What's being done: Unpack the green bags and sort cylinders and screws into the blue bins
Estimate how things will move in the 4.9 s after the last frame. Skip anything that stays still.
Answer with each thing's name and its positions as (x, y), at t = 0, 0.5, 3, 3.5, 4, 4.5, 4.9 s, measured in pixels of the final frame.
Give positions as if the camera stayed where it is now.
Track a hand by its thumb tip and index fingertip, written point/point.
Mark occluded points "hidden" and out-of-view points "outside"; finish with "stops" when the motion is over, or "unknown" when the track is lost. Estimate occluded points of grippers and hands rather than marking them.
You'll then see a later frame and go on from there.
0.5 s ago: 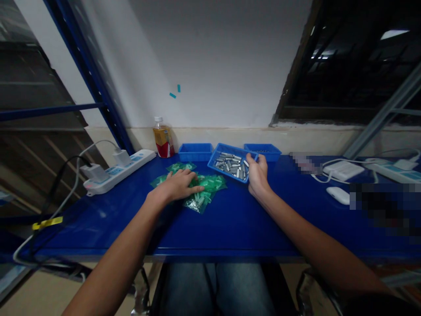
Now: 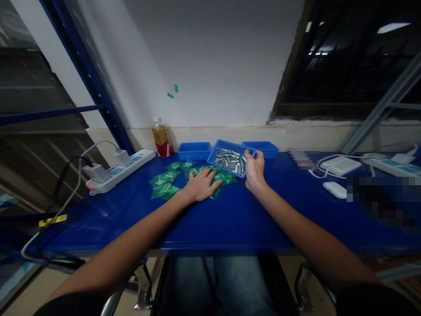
blue plastic bin: (230, 159) (237, 158) hidden hidden hidden hidden (218, 159)
pile of green bags: (191, 182) (193, 180) (198, 183) (199, 183) (199, 183) (203, 182) (200, 185)
left hand: (221, 181)/(218, 173) (205, 175)/(203, 164) (208, 180)/(209, 172) (186, 169)/(185, 161) (187, 168)/(186, 167) (197, 171)/(200, 168) (206, 179)/(200, 168)

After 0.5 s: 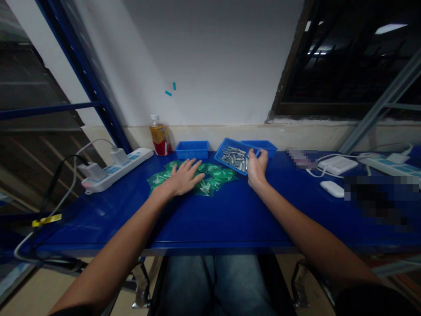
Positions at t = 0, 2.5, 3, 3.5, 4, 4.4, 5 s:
blue plastic bin: (236, 157) hidden hidden hidden hidden (217, 158) (210, 153)
pile of green bags: (192, 179) (197, 181) (197, 182) (198, 182) (202, 181) (199, 183) (198, 186)
left hand: (204, 174)/(201, 162) (206, 179)/(208, 171) (185, 167)/(184, 160) (186, 167)/(185, 166) (196, 170)/(199, 167) (205, 178)/(199, 167) (205, 178)/(197, 162)

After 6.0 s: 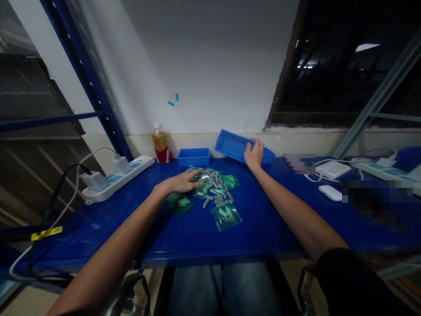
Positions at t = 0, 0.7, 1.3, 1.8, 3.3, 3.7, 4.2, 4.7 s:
blue plastic bin: (234, 147) (218, 150) (227, 155) stops
blue plastic bin: (268, 156) (268, 156) (254, 150) (262, 162) (214, 145) (214, 144) (210, 145) (206, 146)
left hand: (204, 182)/(202, 169) (225, 192)/(229, 176) (216, 205)/(235, 192) (217, 190)/(226, 178) (205, 177)/(203, 167) (206, 178)/(201, 166) stops
right hand: (249, 144)/(251, 140) (230, 149)/(234, 149) (249, 159)/(252, 154) (268, 166)/(274, 169) (223, 160)/(218, 160) (224, 160)/(219, 161) (221, 163)/(217, 164) (215, 163)/(217, 166)

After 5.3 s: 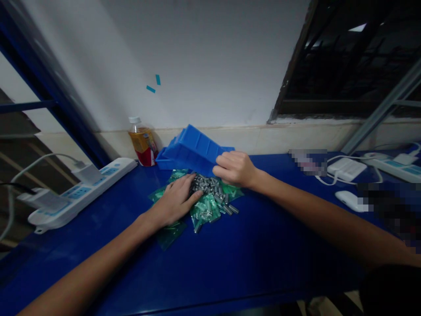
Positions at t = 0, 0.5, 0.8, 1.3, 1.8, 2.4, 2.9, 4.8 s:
blue plastic bin: (194, 152) (279, 148) (266, 152) (270, 160) (274, 168) stops
left hand: (201, 193)/(198, 176) (188, 169)/(187, 163) (200, 165)/(201, 150) (210, 165)/(209, 159) (209, 170)/(207, 165) (206, 165)/(206, 153) (208, 171)/(208, 160) (242, 250)/(237, 241)
right hand: (217, 168)/(219, 173) (278, 153)/(275, 148) (257, 152)/(255, 154) (241, 154)/(245, 153) (237, 166)/(237, 161) (237, 166)/(235, 158) (242, 173)/(240, 165) unknown

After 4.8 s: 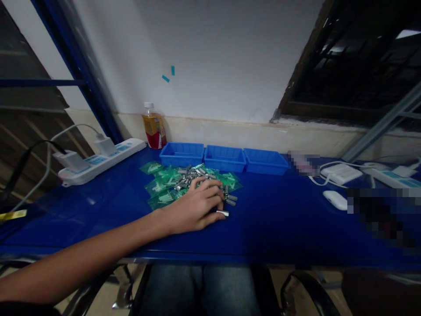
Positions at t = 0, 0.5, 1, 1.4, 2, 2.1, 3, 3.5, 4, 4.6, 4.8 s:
metal cylinder: (223, 213) (219, 195) (215, 179) (213, 171) (214, 157) (215, 157) hidden hidden hidden hidden hidden
small metal screw: hidden hidden hidden hidden hidden hidden (213, 172) (215, 175) (214, 173) (259, 154) hidden
left hand: (225, 217)/(222, 211) (220, 178)/(216, 187) (217, 181)/(219, 178) (210, 172)/(207, 182) (192, 169)/(197, 170) (194, 172)/(198, 172) (209, 172)/(206, 175) (210, 177)/(214, 173) (208, 173)/(210, 177) (220, 196)/(222, 190) (228, 207)/(229, 200)

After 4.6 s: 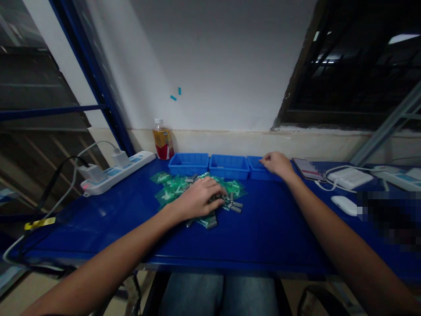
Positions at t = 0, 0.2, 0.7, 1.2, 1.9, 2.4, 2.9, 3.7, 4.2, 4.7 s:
metal cylinder: (237, 205) (237, 205) (238, 195) (227, 180) (224, 165) stops
metal cylinder: (236, 210) (236, 210) (236, 210) (236, 210) (236, 210) (233, 192) (230, 176) (235, 175) hidden hidden
left hand: (225, 202)/(226, 197) (233, 213)/(234, 206) (236, 197)/(234, 195) (224, 181)/(224, 184) (234, 208)/(239, 202) (230, 193)/(230, 192) (227, 178)/(228, 178) (227, 183)/(229, 180) (218, 158)/(216, 158) (218, 156)/(216, 157)
right hand: (261, 161)/(263, 162) (258, 166)/(262, 164) (254, 159)/(258, 163) (228, 183)/(226, 182) (224, 165)/(226, 163) (221, 161)/(223, 161) (230, 182)/(229, 183) (236, 176)/(234, 183) (235, 180)/(234, 170) (234, 182)/(231, 178)

